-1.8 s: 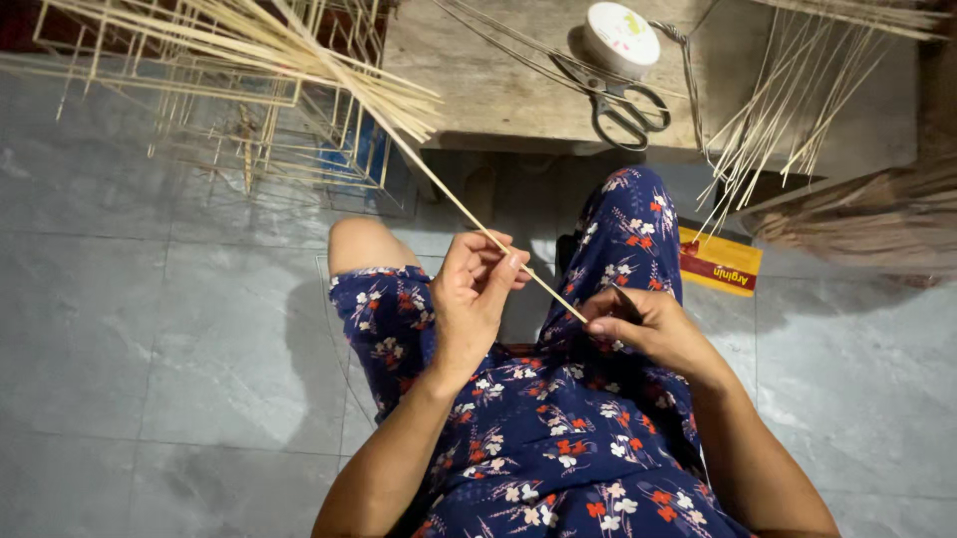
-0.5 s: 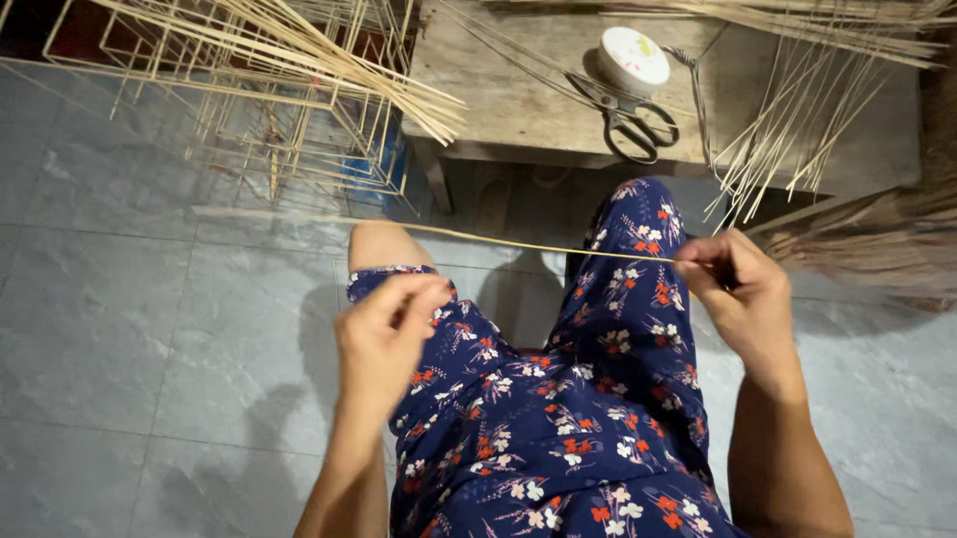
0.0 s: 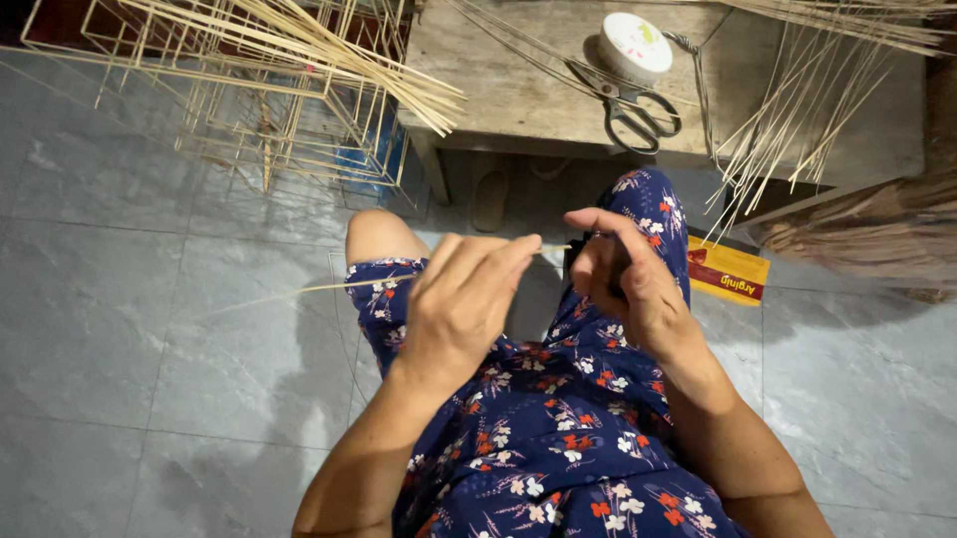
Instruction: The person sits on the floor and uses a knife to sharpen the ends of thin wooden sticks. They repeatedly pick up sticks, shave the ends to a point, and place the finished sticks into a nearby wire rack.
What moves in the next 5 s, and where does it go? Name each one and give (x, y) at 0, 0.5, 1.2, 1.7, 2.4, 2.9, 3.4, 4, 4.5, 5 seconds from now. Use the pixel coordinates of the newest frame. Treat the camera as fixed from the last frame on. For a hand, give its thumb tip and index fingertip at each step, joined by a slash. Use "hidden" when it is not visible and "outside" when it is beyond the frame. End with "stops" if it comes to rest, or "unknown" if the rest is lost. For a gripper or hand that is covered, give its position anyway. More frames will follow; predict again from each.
small knife: (616, 269) (661, 276) (613, 319) (608, 320) (600, 312) (599, 310) (577, 303) (544, 323) (529, 360) (501, 378)
thin bamboo stick: (392, 279) (549, 295) (580, 264) (576, 267) (572, 260) (569, 262) (548, 260) (561, 270) (543, 253) (574, 223)
left hand: (519, 262)/(531, 233) (609, 340)/(623, 327) (576, 272)/(574, 250) (571, 274)/(570, 251) (562, 276)/(568, 253) (555, 276)/(555, 251) (535, 271)/(539, 259) (520, 332)/(510, 314) (506, 375)/(491, 367) (457, 393)/(445, 381)
right hand: (628, 262)/(578, 218) (672, 284)/(632, 240) (623, 305)/(594, 256) (615, 305)/(593, 257) (606, 297)/(589, 262) (600, 286)/(580, 254) (580, 279)/(562, 255) (536, 345)/(554, 297) (525, 383)/(511, 298) (501, 405)/(485, 344)

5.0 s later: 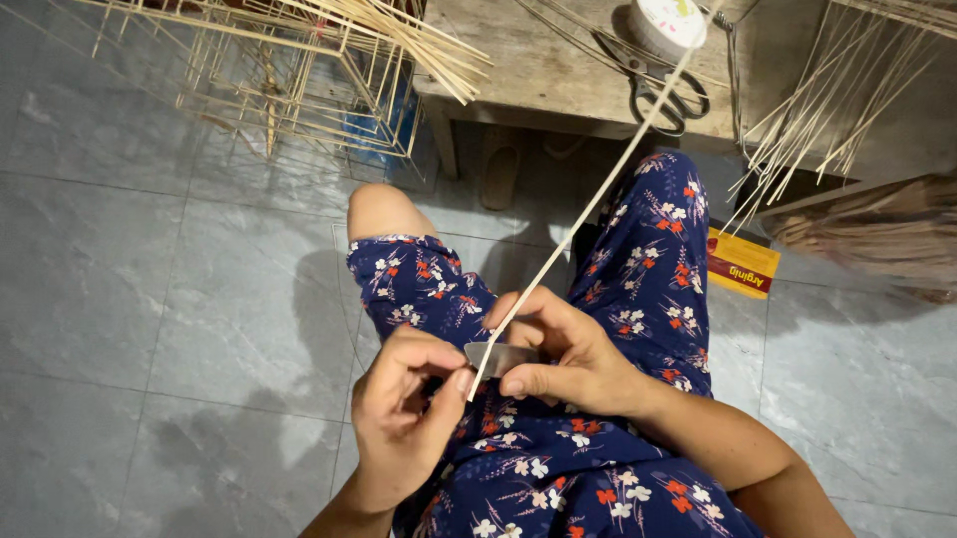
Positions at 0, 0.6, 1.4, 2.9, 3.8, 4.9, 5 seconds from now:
small knife: (511, 360) (533, 323) (539, 327) (549, 273) (542, 274) (599, 198) (610, 199)
thin bamboo stick: (595, 203) (560, 173) (558, 175) (577, 181) (571, 190) (565, 259) (562, 260)
left hand: (466, 373)/(455, 360) (507, 359)/(498, 349) (523, 361)/(512, 360) (499, 347)/(508, 317) (516, 317)/(520, 284) (506, 340)/(514, 303) (493, 346)/(503, 310)
right hand: (511, 387)/(496, 325) (528, 349)/(524, 309) (535, 346)/(529, 309) (548, 290)/(545, 260) (538, 295)/(536, 260) (591, 225)/(594, 205) (605, 218)/(609, 197)

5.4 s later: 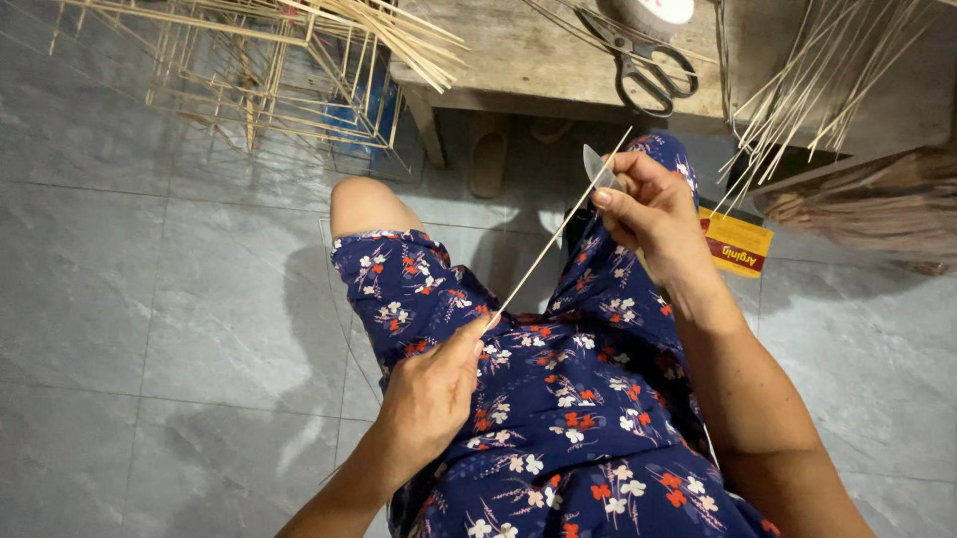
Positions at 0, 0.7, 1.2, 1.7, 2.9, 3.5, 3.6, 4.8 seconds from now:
small knife: (606, 175) (567, 216) (539, 252) (563, 248) (770, 171) (656, 74) (651, 65) hidden
thin bamboo stick: (544, 251) (438, 205) (487, 180) (530, 175) (838, 48) hidden hidden hidden
thin bamboo stick: (571, 27) (571, 27) (571, 27) (571, 27) (571, 27) outside outside (515, 214)
left hand: (477, 350)/(488, 313) (445, 179)/(454, 151) (483, 143)/(489, 118) (531, 190)/(539, 169) (487, 248)/(493, 239) (497, 255)/(503, 246) (497, 255)/(502, 246) (621, 285)/(643, 266)
right hand: (602, 194)/(602, 175) (552, 234)/(529, 231) (502, 268)/(501, 264) (530, 245)/(526, 248) (783, 104)/(789, 97) (656, 74)/(658, 61) (655, 68)/(658, 58) (662, 299)/(653, 284)

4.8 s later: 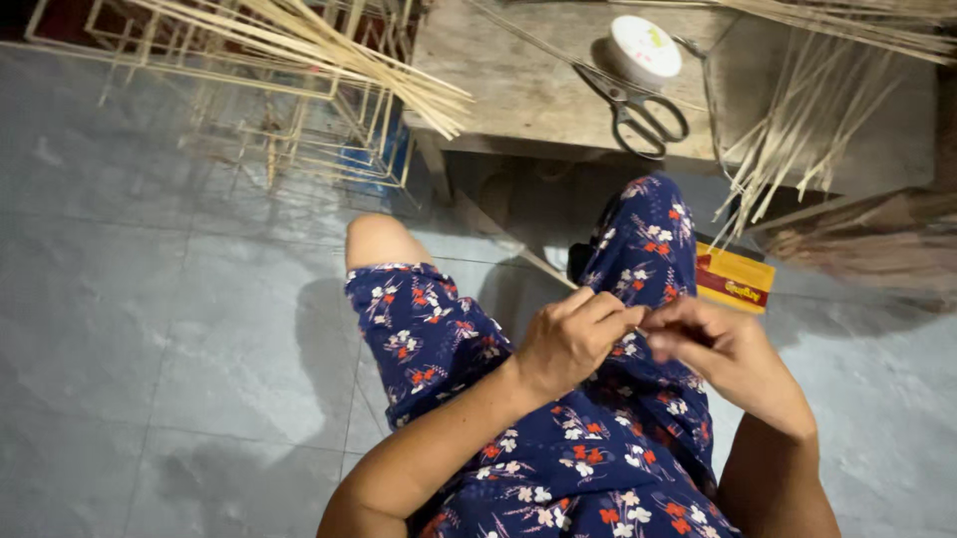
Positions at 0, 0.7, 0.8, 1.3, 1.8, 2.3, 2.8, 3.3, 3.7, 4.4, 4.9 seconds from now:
small knife: hidden (612, 294) (609, 308) (583, 321) (592, 314) (589, 314) (589, 309) (595, 319) (591, 315) stops
thin bamboo stick: (531, 259) (546, 306) (556, 294) (564, 320) (567, 301) (573, 302) (571, 303) (570, 303) (569, 300) (564, 296) (556, 290)
left hand: (626, 322)/(646, 305) (554, 290)/(559, 256) (553, 293)/(560, 261) (559, 303)/(566, 280) (556, 289)/(565, 261) (563, 288)/(574, 259) (558, 286)/(578, 261) (560, 291)/(571, 265) (560, 289)/(572, 262) (553, 285)/(566, 258) (549, 278)/(556, 267)
right hand: (666, 337)/(657, 322) (625, 326)/(609, 276) (626, 344)/(609, 269) (598, 335)/(566, 278) (612, 337)/(586, 275) (610, 338)/(588, 276) (607, 328)/(588, 276) (616, 338)/(589, 277) (612, 335)/(589, 276) (603, 317)/(579, 270) (616, 305)/(576, 260)

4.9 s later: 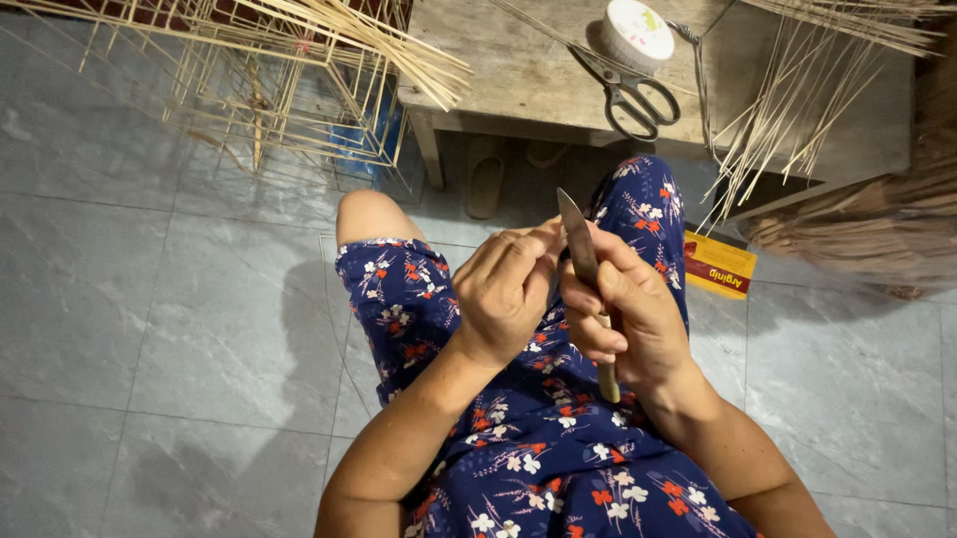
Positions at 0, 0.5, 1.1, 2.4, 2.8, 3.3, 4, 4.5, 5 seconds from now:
small knife: (588, 272) (575, 267) (579, 269) (571, 271) (556, 255) (524, 276) (532, 264) (564, 204) (556, 200)
thin bamboo stick: (559, 233) (562, 237) (554, 242) (538, 231) (538, 236) (516, 226) (522, 227) (556, 228) (521, 242)
left hand: (547, 241)/(555, 229) (554, 238)/(559, 221) (542, 248)/(545, 227) (510, 215)/(507, 212) (509, 216)/(506, 214) (498, 210)/(499, 211) (516, 229)/(505, 201) (503, 318)/(510, 311) (424, 368)/(413, 363)
right hand: (615, 268)/(574, 225) (591, 270)/(572, 225) (610, 258)/(566, 244) (584, 275)/(551, 219) (561, 294)/(542, 222) (555, 304)/(541, 230) (543, 281)/(525, 230) (569, 241)/(564, 195) (566, 230)/(563, 187)

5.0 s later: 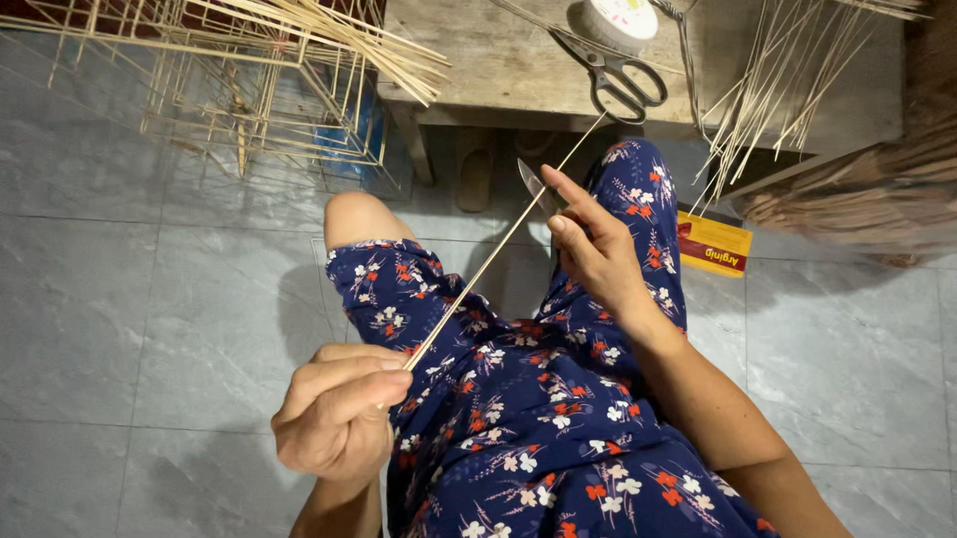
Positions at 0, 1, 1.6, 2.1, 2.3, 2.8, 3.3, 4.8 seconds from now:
small knife: (541, 194) (534, 233) (666, 155) (529, 261) (536, 255) (753, 193) (757, 164) (544, 23)
thin bamboo stick: (505, 239) (563, 189) (491, 220) (476, 181) (475, 171) (780, 71) (790, 51) hidden
left hand: (410, 374)/(399, 370) (495, 295)/(502, 274) (433, 319)/(452, 298) (484, 212)/(503, 197) (490, 193)/(508, 173) (505, 237)/(511, 223) (477, 263)/(481, 254) unknown
right hand: (553, 224)/(548, 180) (552, 248)/(571, 190) (678, 154)/(669, 130) (513, 280)/(501, 279) (511, 280)/(505, 284) (733, 154)/(728, 159) (770, 128)/(771, 137) (547, 33)/(556, 30)

